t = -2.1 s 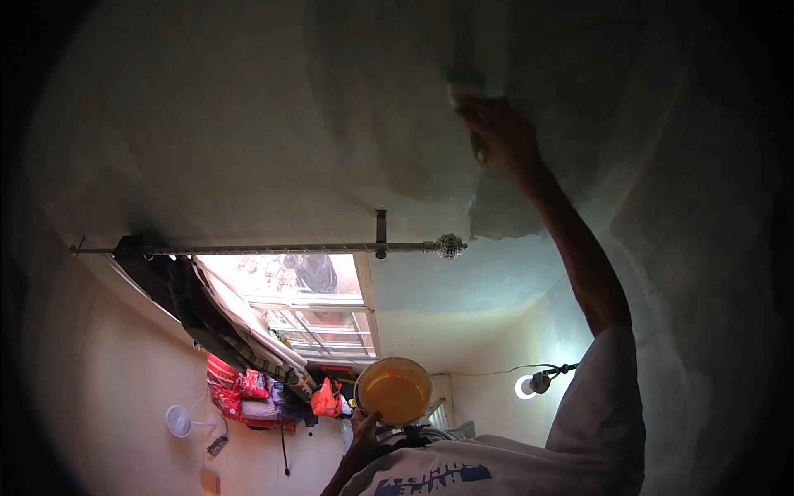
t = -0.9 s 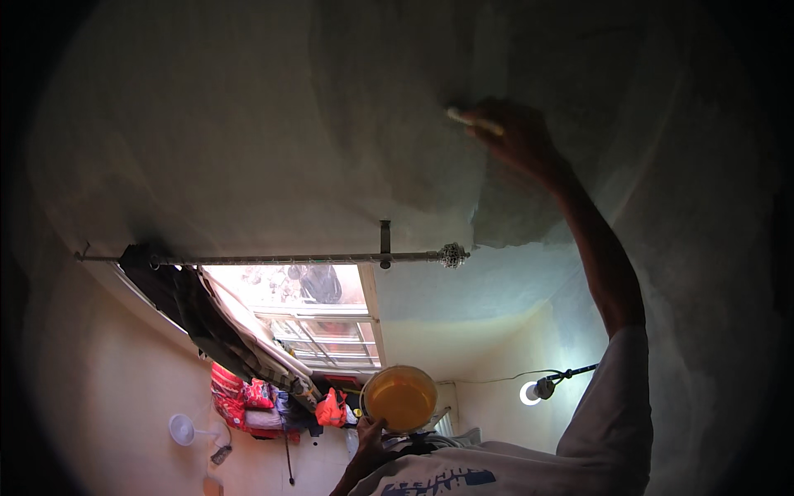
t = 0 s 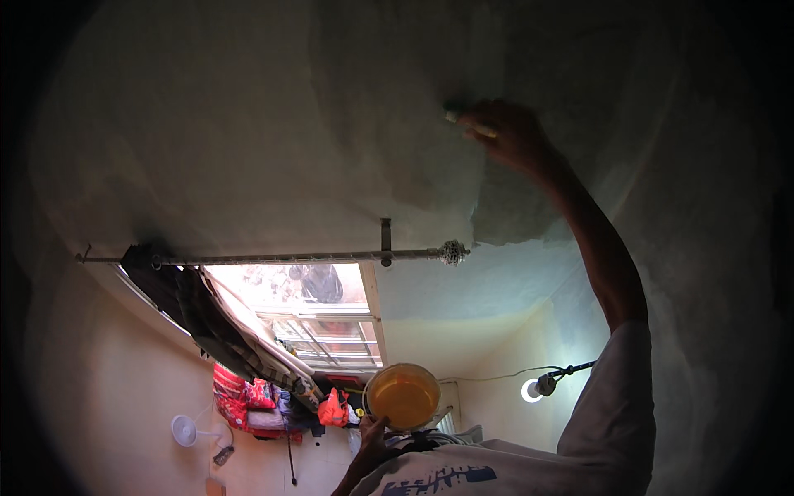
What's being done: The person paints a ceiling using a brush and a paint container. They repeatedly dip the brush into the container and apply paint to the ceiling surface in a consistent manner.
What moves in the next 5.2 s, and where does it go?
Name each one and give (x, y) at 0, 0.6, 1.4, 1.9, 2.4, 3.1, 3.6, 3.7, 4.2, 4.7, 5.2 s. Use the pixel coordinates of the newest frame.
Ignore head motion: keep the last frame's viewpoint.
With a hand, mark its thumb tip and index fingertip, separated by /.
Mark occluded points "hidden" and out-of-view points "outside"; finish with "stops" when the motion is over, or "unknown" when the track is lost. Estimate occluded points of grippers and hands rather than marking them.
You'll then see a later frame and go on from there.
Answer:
paintbrush with pale handle: (469, 122) (479, 33) (483, 110) (480, 127) (463, 228) (466, 80) (462, 235) (462, 263) (413, 370) (412, 373) (409, 381)
right hand: (471, 131)/(463, 116) (484, 52)/(475, 33) (484, 118)/(476, 103) (491, 150)/(470, 132) (466, 239)/(458, 230) (476, 102)/(457, 82) (461, 248)/(458, 239) (463, 273)/(461, 263) (408, 371)/(406, 366) (406, 377)/(403, 373) (406, 384)/(403, 379)

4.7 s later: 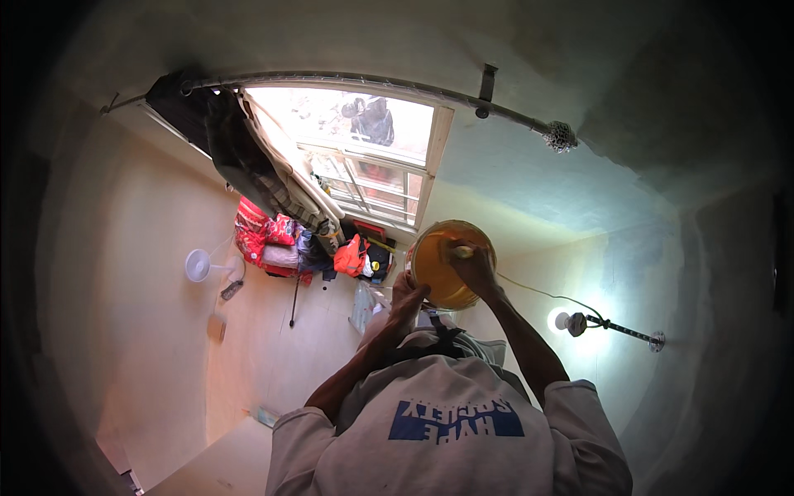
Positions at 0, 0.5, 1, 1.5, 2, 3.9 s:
paintbrush with pale handle: (459, 252) (452, 259) (533, 252) (722, 114) hidden (687, 119)
right hand: (451, 254)/(448, 248) (447, 261)/(445, 254) (553, 262)/(545, 248) (725, 123)/(730, 112) unknown

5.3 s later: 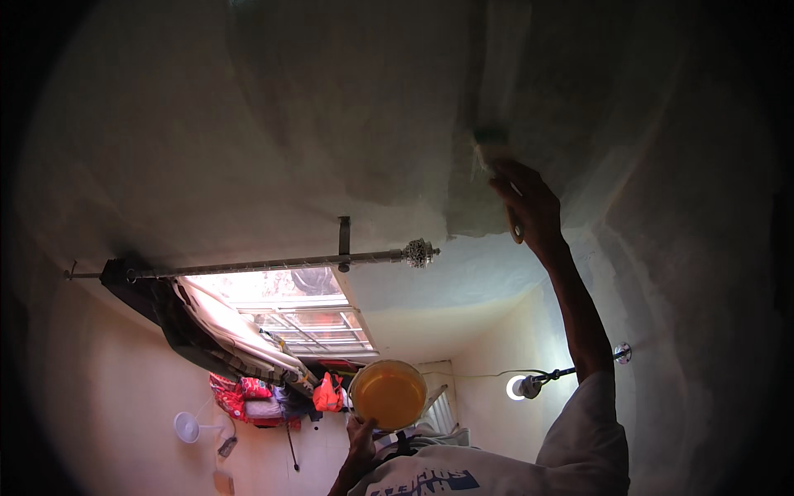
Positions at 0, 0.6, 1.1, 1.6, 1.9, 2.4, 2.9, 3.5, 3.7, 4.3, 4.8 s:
paintbrush with pale handle: (500, 177) (484, 233) (474, 257) (471, 258) (479, 231) (457, 266) (463, 250) (461, 257) (464, 238) (458, 254) (470, 202)
right hand: (504, 196)/(494, 181) (488, 251)/(478, 237) (477, 273)/(468, 261) (474, 271)/(468, 264) (479, 249)/(471, 240) (460, 283)/(455, 274) (463, 268)/(459, 262) (463, 272)/(457, 266) (465, 255)/(460, 248) (461, 270)/(453, 260) (469, 222)/(463, 211)

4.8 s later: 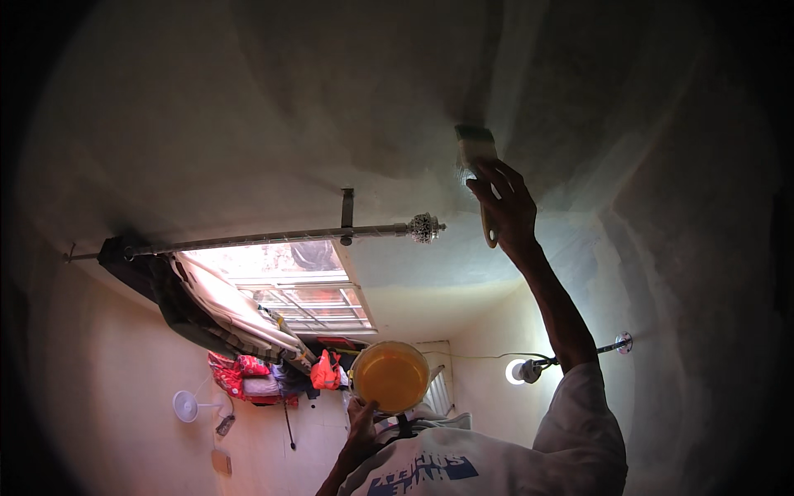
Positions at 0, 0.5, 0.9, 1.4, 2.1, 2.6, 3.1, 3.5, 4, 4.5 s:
paintbrush with pale handle: (481, 177) (476, 205) (492, 159) (479, 205) (497, 141) (493, 155) (506, 89) (484, 175) (534, 51) (484, 146)
left hand: (378, 400)/(368, 398) (376, 398)/(366, 398) (376, 399)/(369, 396) (376, 398)/(367, 396) (379, 398)/(374, 390) (378, 397)/(371, 391) (379, 395)/(371, 392) (378, 394)/(370, 391) (383, 394)/(373, 392) (389, 394)/(381, 388)
right hand: (480, 198)/(474, 186) (477, 220)/(471, 209) (493, 170)/(484, 156) (480, 218)/(475, 207) (498, 161)/(488, 145) (491, 169)/(487, 155) (505, 109)/(498, 94) (485, 187)/(480, 176) (524, 60)/(521, 41) (486, 152)/(482, 139)

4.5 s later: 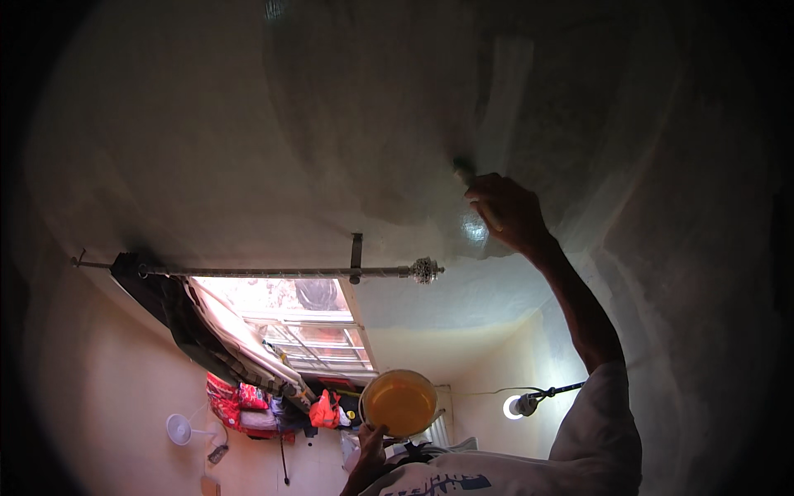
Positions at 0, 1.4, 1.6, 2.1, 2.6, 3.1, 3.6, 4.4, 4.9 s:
paintbrush with pale handle: (478, 196) (536, 43) (538, 8) (510, 144) (512, 21) (498, 129) (515, 6) (502, 161) (505, 137)
right hand: (480, 201)/(476, 190) (541, 51)/(531, 38) (539, 18)/(532, 4) (515, 153)/(506, 138) (514, 31)/(508, 16) (503, 141)/(491, 125) (509, 8)/outside (500, 172)/(497, 159) (508, 151)/(496, 138)

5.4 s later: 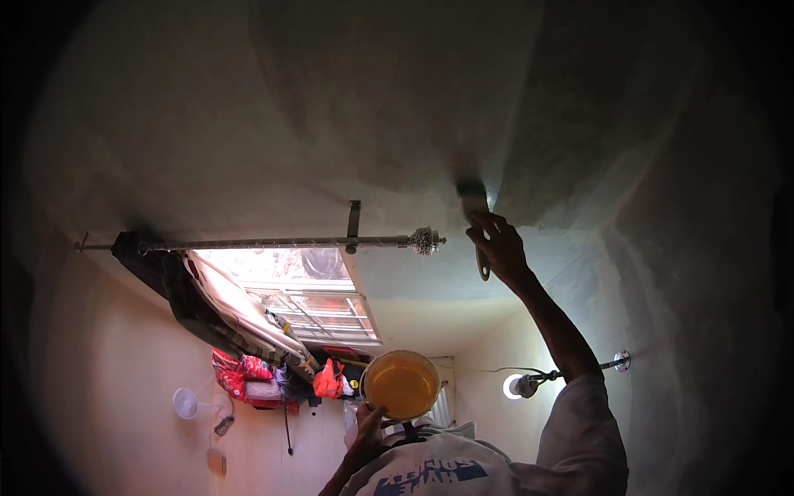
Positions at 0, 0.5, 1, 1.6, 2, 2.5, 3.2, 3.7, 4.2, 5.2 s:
paintbrush with pale handle: (478, 224) (468, 250) (523, 97) (492, 61) (467, 197) (460, 232) outside (532, 134) (464, 334) (423, 377)
round yellow paint container: (402, 386) (402, 385) (403, 382) (402, 383) (403, 382) (404, 384) (403, 378) (400, 380) (405, 376) (421, 372)
left hand: (385, 408)/(379, 401) (385, 406)/(384, 399) (386, 403)/(383, 396) (386, 405)/(383, 396) (387, 404)/(381, 399) (388, 404)/(381, 401) (387, 398)/(385, 391) (387, 402)/(381, 397) (390, 400)/(383, 393) (405, 389)/(397, 386)
right hand: (479, 243)/(472, 231) (471, 265)/(463, 254) (523, 108)/(517, 95) (503, 76)/(479, 55) (470, 215)/(462, 202) (464, 244)/(457, 236) (515, 0)/outside (531, 150)/(525, 132) (463, 337)/(461, 336) (420, 377)/(419, 370)

